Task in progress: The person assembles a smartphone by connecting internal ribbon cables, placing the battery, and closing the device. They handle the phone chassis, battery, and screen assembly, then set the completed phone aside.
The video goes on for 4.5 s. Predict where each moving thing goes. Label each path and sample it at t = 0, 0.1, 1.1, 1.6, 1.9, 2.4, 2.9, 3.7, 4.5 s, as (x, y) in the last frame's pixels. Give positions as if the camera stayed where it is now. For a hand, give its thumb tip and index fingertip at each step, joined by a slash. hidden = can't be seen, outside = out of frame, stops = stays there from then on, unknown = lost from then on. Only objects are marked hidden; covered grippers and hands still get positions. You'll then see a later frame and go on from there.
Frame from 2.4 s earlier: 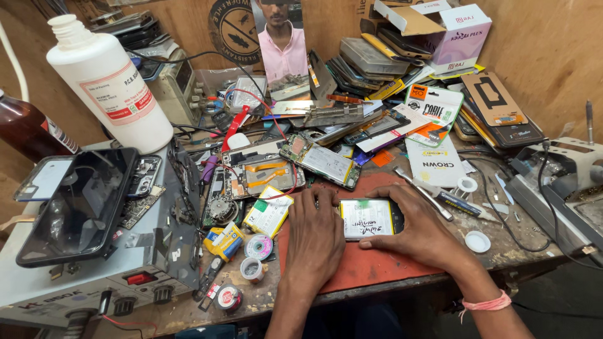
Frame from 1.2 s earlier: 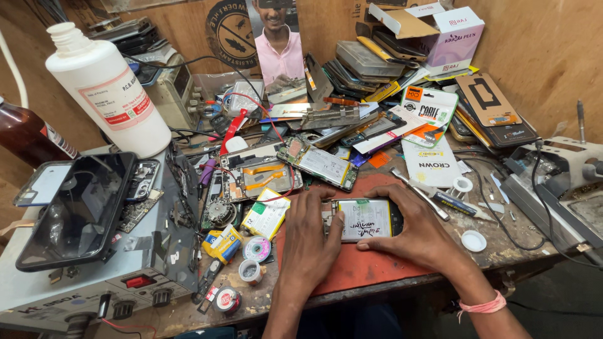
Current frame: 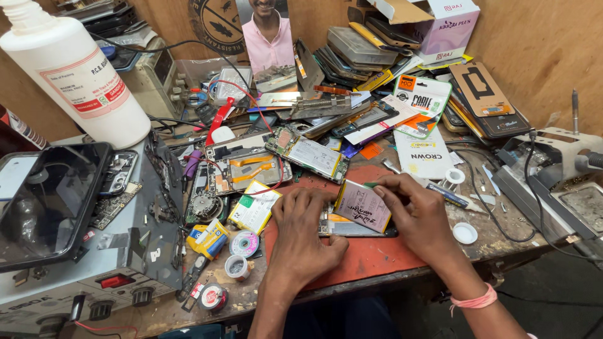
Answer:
white phone battery with yellow edges and handwriting: (363, 206) (360, 213) (389, 187) (395, 185) (385, 174) (379, 179) (381, 169) (381, 168) (376, 168)
right hand: (378, 193)/(377, 184) (373, 201)/(369, 186) (390, 203)/(402, 181) (394, 196)/(405, 172) (400, 188)/(410, 165) (405, 182)/(412, 174) (403, 183)/(410, 176) (401, 185)/(407, 161) (396, 178)/(398, 159)

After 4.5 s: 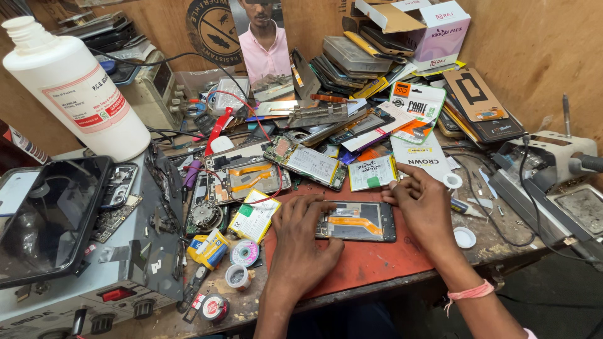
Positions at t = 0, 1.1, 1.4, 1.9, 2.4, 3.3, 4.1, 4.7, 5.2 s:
left hand: (335, 240)/(330, 208) (308, 224)/(315, 199) (315, 221)/(319, 206) (306, 219)/(313, 203) (316, 218)/(318, 208) (323, 222)/(319, 206) (323, 222)/(317, 206) (325, 216)/(320, 211) (328, 214)/(320, 211)
right hand: (392, 183)/(394, 165) (345, 246)/(355, 199) (346, 244)/(355, 198) (361, 243)/(354, 197) (366, 238)/(360, 189) (349, 247)/(355, 200) (351, 248)/(355, 205) (352, 250)/(354, 206) (352, 249)/(352, 214)

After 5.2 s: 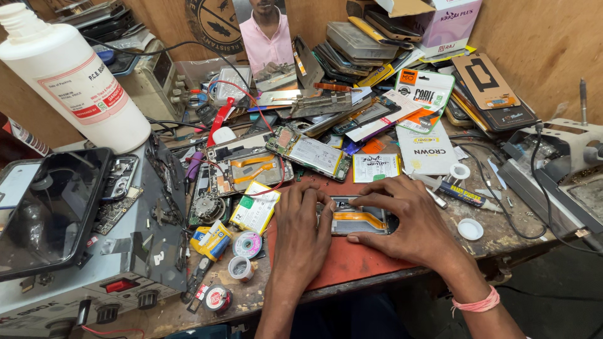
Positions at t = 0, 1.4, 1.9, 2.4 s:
left hand: (331, 205)/(324, 202) (327, 218)/(322, 212) stops
right hand: (356, 241)/(356, 205) (356, 241)/(362, 199) (355, 242)/(363, 185) (355, 241)/(364, 180)

